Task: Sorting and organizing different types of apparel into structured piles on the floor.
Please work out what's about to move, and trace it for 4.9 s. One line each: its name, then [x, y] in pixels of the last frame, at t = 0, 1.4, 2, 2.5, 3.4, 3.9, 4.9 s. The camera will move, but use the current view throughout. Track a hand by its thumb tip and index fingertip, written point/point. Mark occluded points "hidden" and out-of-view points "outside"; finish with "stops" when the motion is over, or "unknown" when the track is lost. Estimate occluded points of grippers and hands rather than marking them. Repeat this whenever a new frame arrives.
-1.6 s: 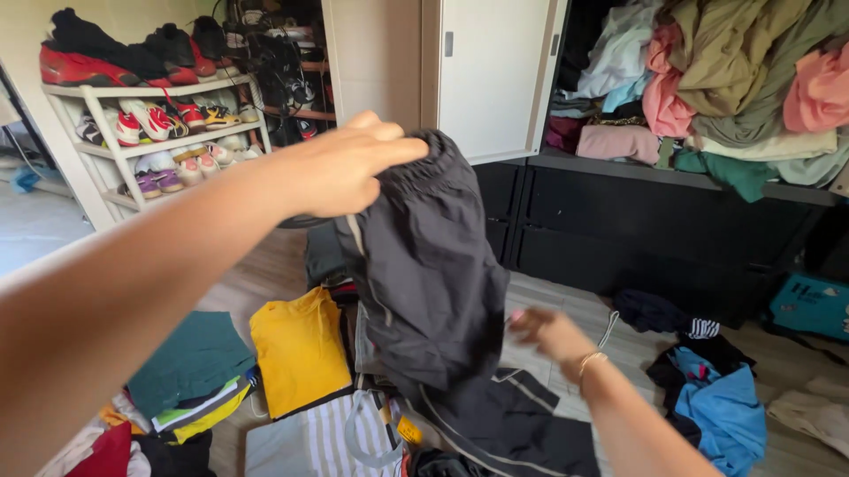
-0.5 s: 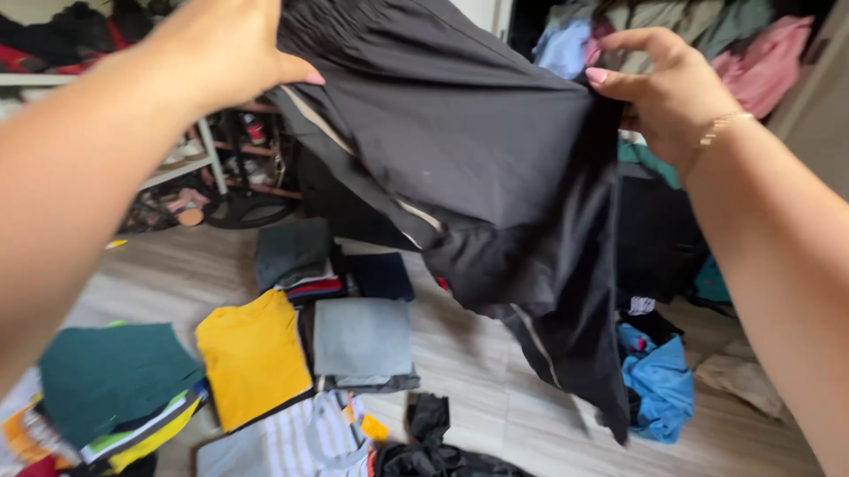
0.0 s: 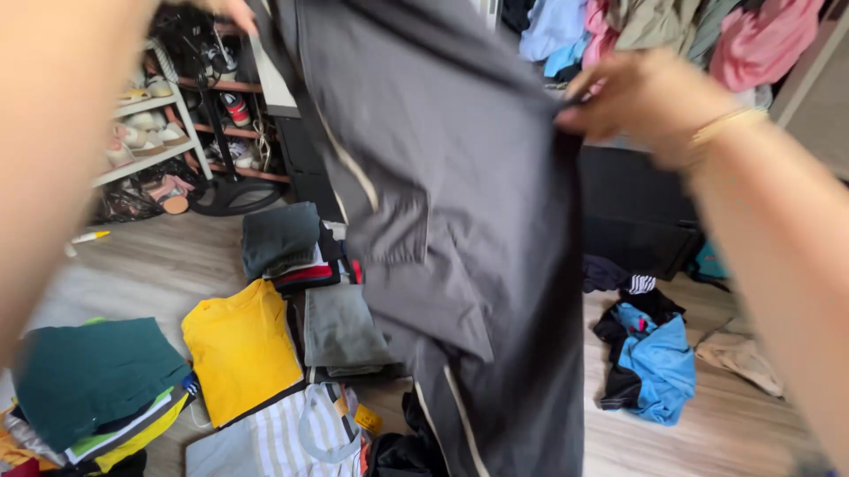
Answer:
black track pants with beige stripe: [458, 245] [451, 397] [452, 402] [453, 406] [467, 389] [460, 384] [330, 351]
right hand: [567, 122]/[569, 106] outside/[539, 476] outside outside/[516, 469] [522, 362]/[523, 381] [487, 380]/[480, 397] unknown

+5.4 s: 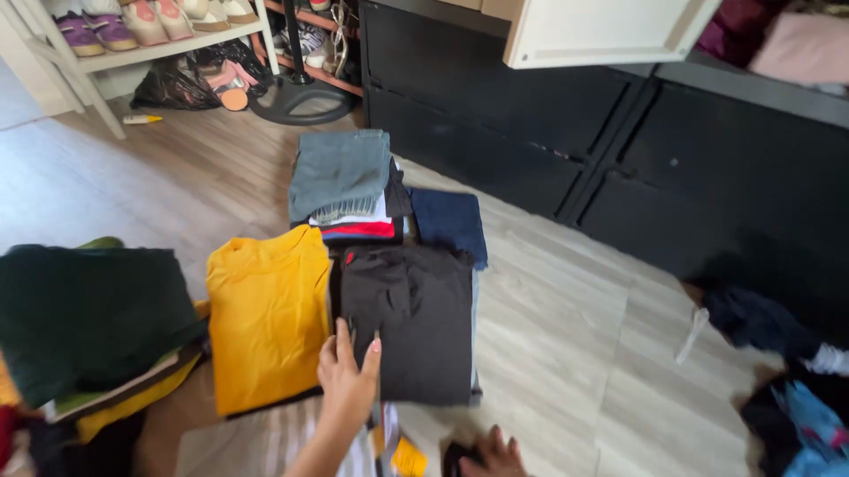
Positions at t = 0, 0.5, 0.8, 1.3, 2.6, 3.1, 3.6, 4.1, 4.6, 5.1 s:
black satin shorts: [462, 461] outside outside outside [435, 458] [505, 458] outside outside outside [672, 424]
left hand: [377, 350]/[337, 327] outside/[452, 474] outside outside [198, 305]/[230, 235] [299, 330]/[246, 136] outside [327, 387]/[420, 320] [225, 178]/[353, 209] outside
right hand: [472, 465]/[483, 431] outside outside outside outside outside [645, 458]/[635, 317] outside outside unknown

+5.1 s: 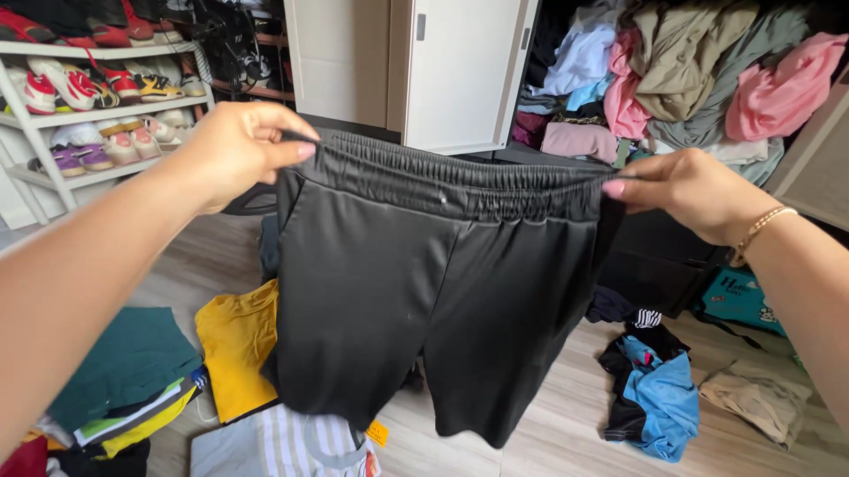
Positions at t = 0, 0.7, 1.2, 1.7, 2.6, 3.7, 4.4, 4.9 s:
black satin shorts: [438, 278] [443, 329] [457, 331] [518, 299] [504, 467] [414, 401] [348, 326] [348, 326]
left hand: [308, 149]/[314, 142] [481, 209]/[483, 191] [494, 224]/[514, 185] [496, 224]/[493, 217] [487, 413]/[479, 383] [354, 353]/[360, 343] [403, 307]/[399, 272] [428, 417]/[424, 401]
right hand: [612, 196]/[609, 190] [492, 241]/[485, 207] [529, 294]/[506, 257] [566, 261]/[570, 227] [541, 453]/[550, 412] [469, 385]/[446, 379] [430, 434]/[428, 419] [464, 462]/[465, 449]

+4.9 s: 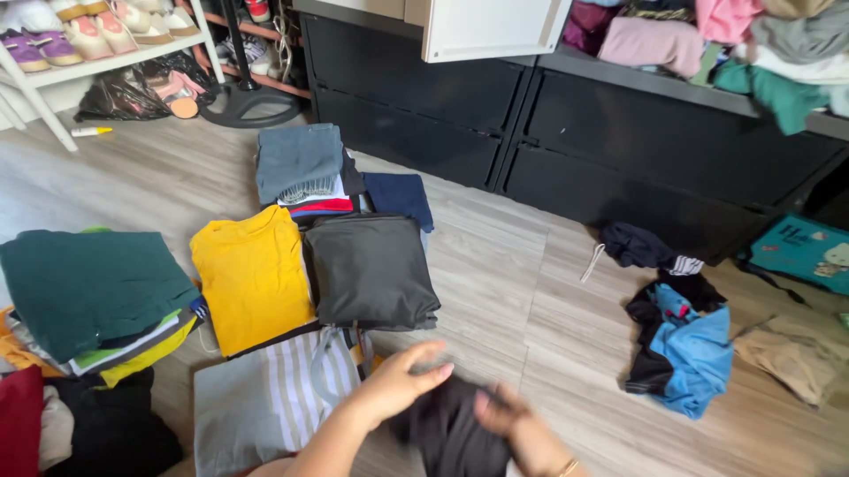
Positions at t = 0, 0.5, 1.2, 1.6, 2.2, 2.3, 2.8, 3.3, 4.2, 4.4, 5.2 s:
black T-shirt with pink logo: [451, 427] [438, 387] [454, 377] [496, 422] [521, 406] [515, 378] [556, 218] [577, 251] [630, 293] [648, 375] [683, 428]
left hand: [450, 368]/[445, 347] [422, 329]/[423, 301] [460, 290]/[464, 273] [528, 316]/[524, 299] [464, 277]/[460, 268] [392, 249]/[393, 243] [237, 59]/[258, 49] [297, 118]/[284, 103] [397, 373]/[396, 348] outside [531, 426]/[535, 388]
right hand: [484, 405]/[483, 389] [567, 343]/[549, 336] [588, 275]/[580, 274] [541, 262]/[531, 227] [560, 308]/[546, 230] [645, 274]/[631, 224] outside outside outside outside outside

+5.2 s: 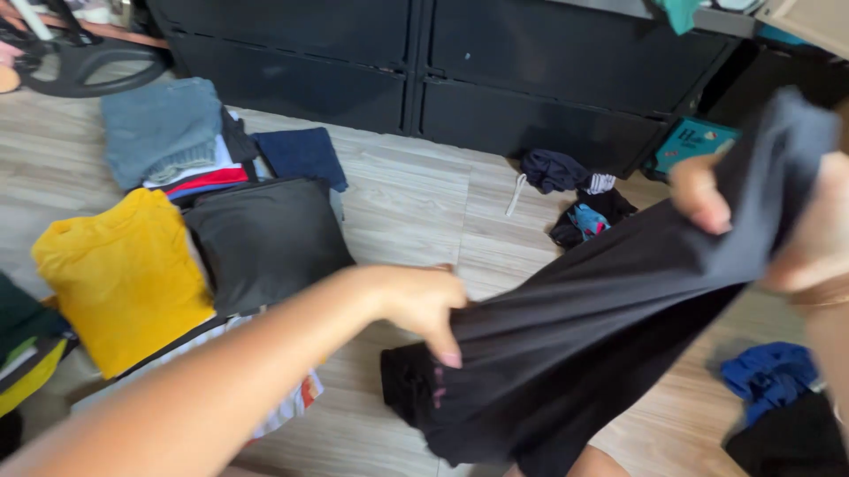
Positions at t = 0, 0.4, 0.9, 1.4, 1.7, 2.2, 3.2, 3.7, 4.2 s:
black T-shirt with pink logo: [584, 338] [433, 279] hidden hidden hidden hidden hidden hidden hidden
navy garment with white stripes: [560, 172] [560, 172] [560, 172] [560, 172] [560, 172] [560, 172] [560, 172] [566, 178] [538, 226]
light blue and black garment: [584, 225] [584, 225] [584, 225] [584, 225] [584, 225] [584, 225] [584, 225] [584, 225] [625, 236]
left hand: [449, 366]/[454, 327] [237, 290]/[246, 268] unknown
right hand: [756, 177]/[734, 226] [634, 98]/[578, 120] [219, 233]/[197, 219] [320, 253]/[322, 234] [450, 279]/[440, 235] [589, 331]/[599, 279] unknown

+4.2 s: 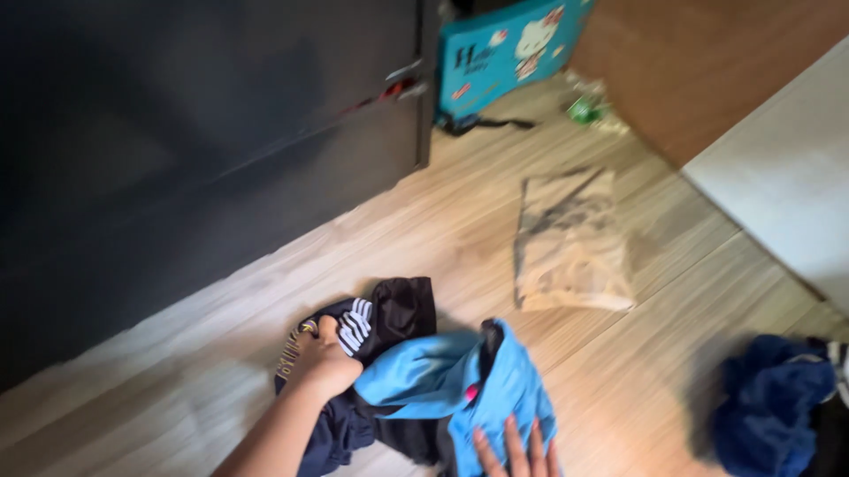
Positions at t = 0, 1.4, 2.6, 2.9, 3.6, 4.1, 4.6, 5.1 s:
navy garment with white stripes: [325, 371] outside hidden hidden hidden hidden hidden hidden
beige printed T-shirt: [573, 241] [569, 267] hidden hidden hidden hidden hidden hidden
left hand: [345, 360]/[326, 323] outside unknown
right hand: [482, 446]/[479, 428] [550, 318]/[543, 277] unknown

